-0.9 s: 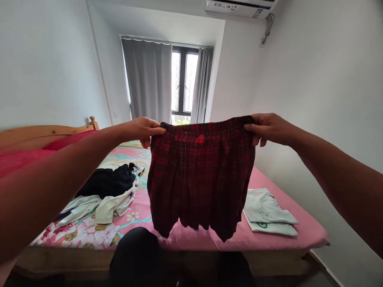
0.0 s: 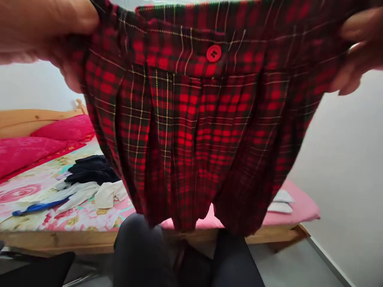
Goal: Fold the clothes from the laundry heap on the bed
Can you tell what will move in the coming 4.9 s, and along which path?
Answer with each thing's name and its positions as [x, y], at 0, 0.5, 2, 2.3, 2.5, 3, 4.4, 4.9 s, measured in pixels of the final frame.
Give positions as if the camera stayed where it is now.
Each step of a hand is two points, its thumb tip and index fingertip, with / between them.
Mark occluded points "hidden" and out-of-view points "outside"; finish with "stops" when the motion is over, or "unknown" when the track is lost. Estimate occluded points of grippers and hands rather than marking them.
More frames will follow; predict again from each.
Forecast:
red plaid pleated skirt: [189, 151] [184, 146] [180, 183] [174, 183] [174, 184] [173, 183] [172, 181] [174, 180]

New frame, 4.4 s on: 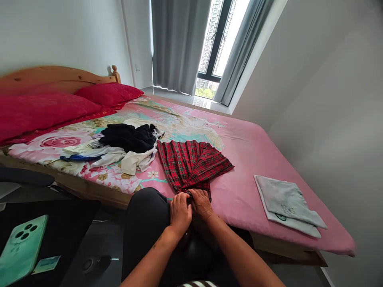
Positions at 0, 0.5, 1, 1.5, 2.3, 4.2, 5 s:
red plaid pleated skirt: [191, 165] [195, 164] [194, 162] [198, 158] [302, 209] [217, 179] [219, 180]
left hand: [187, 205]/[190, 198] [188, 196]/[192, 192] [188, 190]/[193, 188] [202, 174]/[205, 173] [242, 138]/[238, 137] [195, 199]/[201, 186] [224, 182]/[221, 173]
right hand: [192, 199]/[189, 190] [195, 198]/[193, 190] [197, 191]/[197, 182] [208, 177]/[209, 167] [372, 61]/[364, 69] unknown

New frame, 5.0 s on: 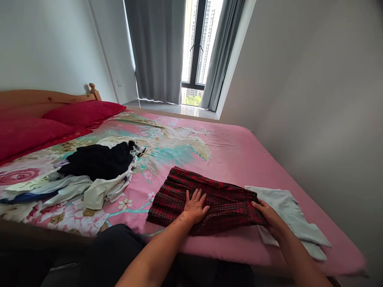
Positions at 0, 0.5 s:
red plaid pleated skirt: [205, 203] [176, 201]
left hand: [210, 204]/[207, 192] [182, 235]/[183, 222]
right hand: [248, 202]/[249, 197] [176, 181]/[183, 174]

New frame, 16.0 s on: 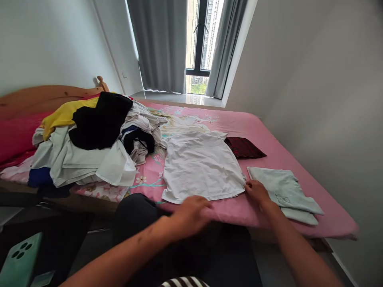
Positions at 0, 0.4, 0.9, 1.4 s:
white T-shirt: [200, 166] [200, 166] [194, 168] [191, 188]
left hand: [200, 213]/[206, 204] [164, 192]/[170, 189] [137, 194]/[144, 189] [128, 221]/[131, 222]
right hand: [245, 185]/[246, 186] [247, 186]/[243, 180] [256, 182]/[259, 190] [267, 227]/[265, 225]

